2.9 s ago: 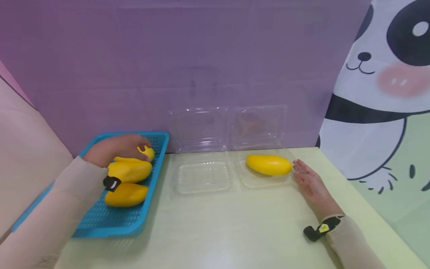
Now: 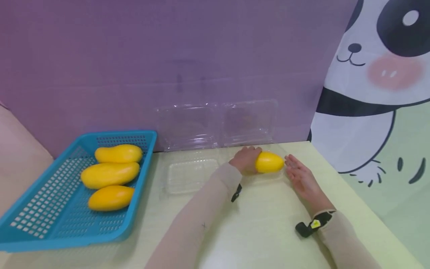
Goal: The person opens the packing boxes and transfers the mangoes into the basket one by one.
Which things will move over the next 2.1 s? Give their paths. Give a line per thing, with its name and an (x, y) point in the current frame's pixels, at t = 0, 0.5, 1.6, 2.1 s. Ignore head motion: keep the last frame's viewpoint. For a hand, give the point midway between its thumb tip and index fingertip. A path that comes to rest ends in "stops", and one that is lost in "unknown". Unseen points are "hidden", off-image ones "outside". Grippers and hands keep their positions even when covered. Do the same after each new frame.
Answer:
yellow mango: (264, 162) (266, 155) (217, 140) (172, 136)
left hand: (263, 161) (261, 156) (214, 142) (171, 138)

